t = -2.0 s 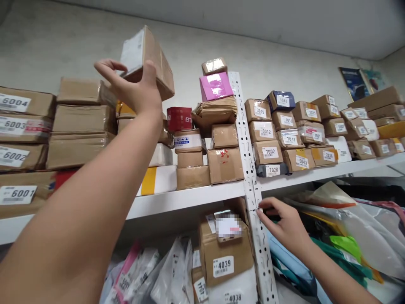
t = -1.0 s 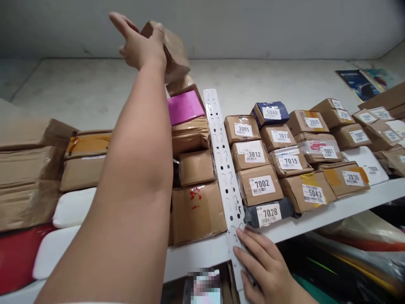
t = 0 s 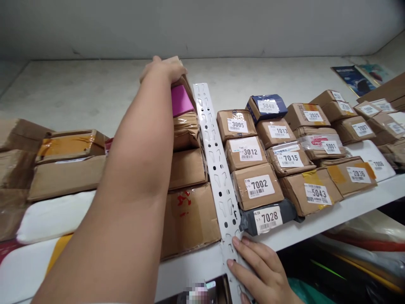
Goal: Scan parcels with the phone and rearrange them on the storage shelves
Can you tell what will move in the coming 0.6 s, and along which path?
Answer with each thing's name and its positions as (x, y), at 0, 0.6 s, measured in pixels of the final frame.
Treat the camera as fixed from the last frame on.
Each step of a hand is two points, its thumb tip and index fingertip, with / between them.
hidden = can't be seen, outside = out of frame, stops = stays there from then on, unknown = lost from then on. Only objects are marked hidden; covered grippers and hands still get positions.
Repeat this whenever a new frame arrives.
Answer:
small brown cardboard box: (172, 65) (178, 71)
left hand: (188, 76)/(158, 63) (190, 82)/(167, 71)

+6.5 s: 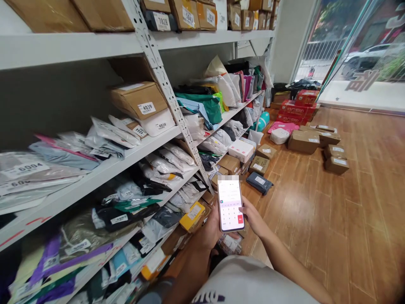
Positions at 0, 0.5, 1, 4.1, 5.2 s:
smartphone: (230, 203) (230, 202) (231, 202) (133, 161) (51, 172)
left hand: (215, 204)/(228, 194) (217, 204)/(226, 192) (227, 226)/(223, 194) outside outside
right hand: (238, 209)/(230, 196) (230, 209)/(230, 194) (239, 211)/(231, 194) (134, 163)/(125, 169) (35, 181)/(54, 161)

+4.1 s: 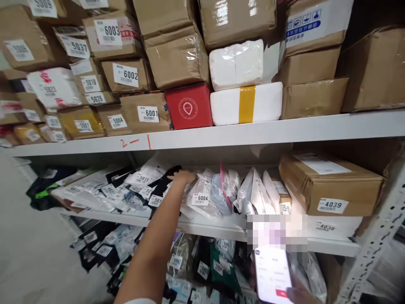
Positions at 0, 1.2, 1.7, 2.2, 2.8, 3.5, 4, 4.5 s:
smartphone: (272, 267) (214, 212) (189, 246) (220, 220) (274, 176) hidden hidden hidden
white plastic parcel labeled 5013: (145, 175) (145, 175) (158, 175) (162, 174) (162, 174) (162, 174) (161, 173) (157, 184)
left hand: (198, 174)/(191, 170) (175, 183)/(163, 185) (157, 184)/(158, 188) (153, 199)/(155, 195) (166, 210)/(155, 200) (163, 215)/(154, 201) (161, 218)/(160, 205) (155, 225)/(159, 214)
right hand: (275, 285)/(255, 260) (204, 221)/(221, 198) (180, 256)/(182, 243) unknown

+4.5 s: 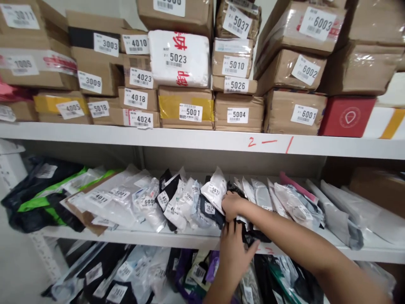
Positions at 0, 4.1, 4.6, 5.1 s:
smartphone: hidden (388, 225) (401, 247) outside
white plastic parcel labeled 5013: (215, 189) (233, 179) stops
right hand: (226, 220)/(226, 211) (402, 247)/(372, 221) outside/(382, 236) outside/(398, 255)

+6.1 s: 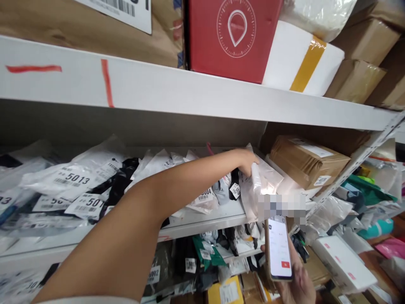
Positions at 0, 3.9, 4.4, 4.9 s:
smartphone: (278, 243) outside outside outside
white plastic mailer with shipping label: (252, 189) hidden hidden (239, 211)
right hand: (302, 266)/(280, 232) outside/(234, 271) outside/(231, 274) outside/(258, 272)

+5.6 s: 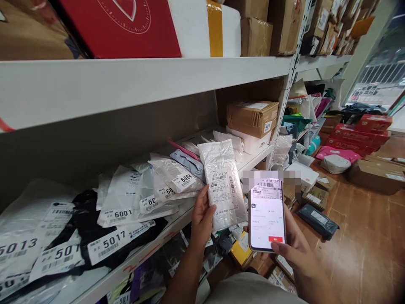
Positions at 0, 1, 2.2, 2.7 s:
smartphone: (266, 215) (264, 205) (263, 204) (259, 214)
left hand: (216, 203)/(206, 186) (216, 201)/(208, 185) (220, 203)/(211, 188) (225, 214)/(228, 198)
right hand: (272, 242)/(271, 196) (268, 231)/(269, 193) (265, 216)/(266, 189) (265, 217)/(258, 200)

